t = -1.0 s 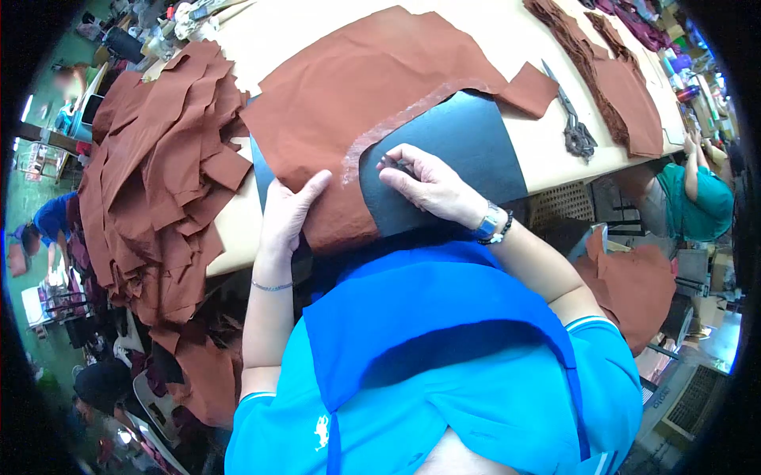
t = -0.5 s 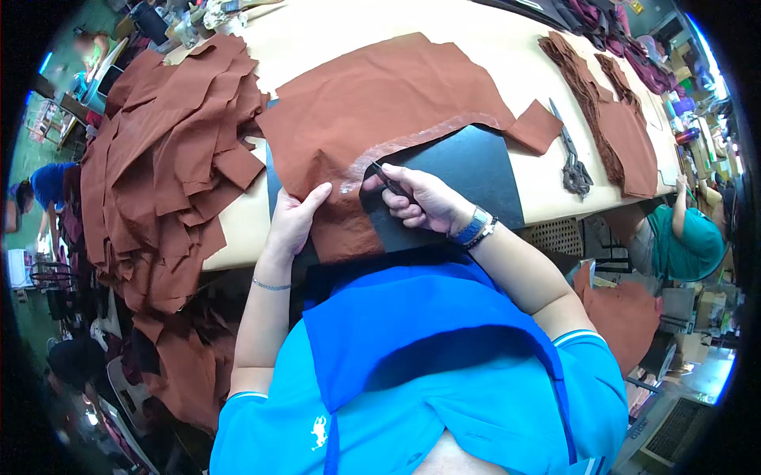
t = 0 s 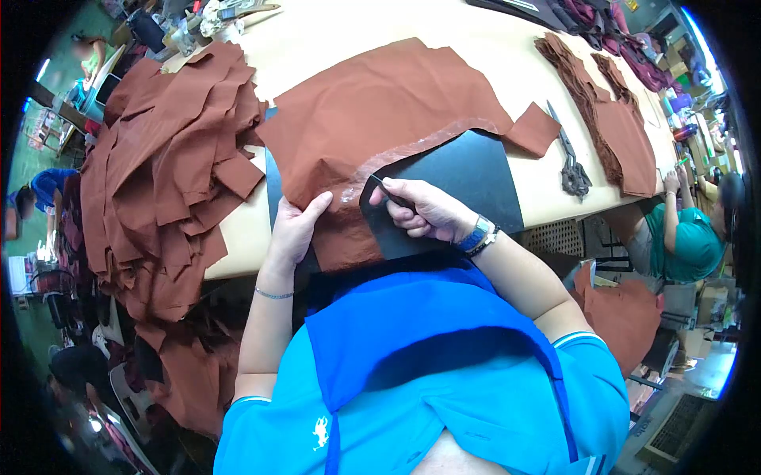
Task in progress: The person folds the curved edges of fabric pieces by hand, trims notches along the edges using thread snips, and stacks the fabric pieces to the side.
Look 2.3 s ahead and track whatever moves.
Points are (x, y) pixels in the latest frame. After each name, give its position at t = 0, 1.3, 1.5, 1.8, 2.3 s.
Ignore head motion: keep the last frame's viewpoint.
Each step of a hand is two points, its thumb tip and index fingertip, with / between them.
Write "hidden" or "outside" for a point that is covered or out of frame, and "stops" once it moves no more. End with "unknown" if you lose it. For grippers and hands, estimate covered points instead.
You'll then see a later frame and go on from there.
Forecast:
brown fabric piece with a curved, glue-streaked edge: (366, 116) (400, 111) (400, 111) (401, 97) (415, 89)
small black thread snips: (391, 194) (446, 193) (483, 158) (475, 159) (472, 148)
left hand: (327, 194)/(320, 168) (274, 193)/(249, 167) (359, 142)/(357, 117) (423, 144)/(422, 138) (419, 135)/(419, 133)
right hand: (388, 180)/(377, 204) (444, 166)/(425, 180) (488, 143)/(467, 151) (481, 142)/(460, 154) (476, 133)/(459, 141)

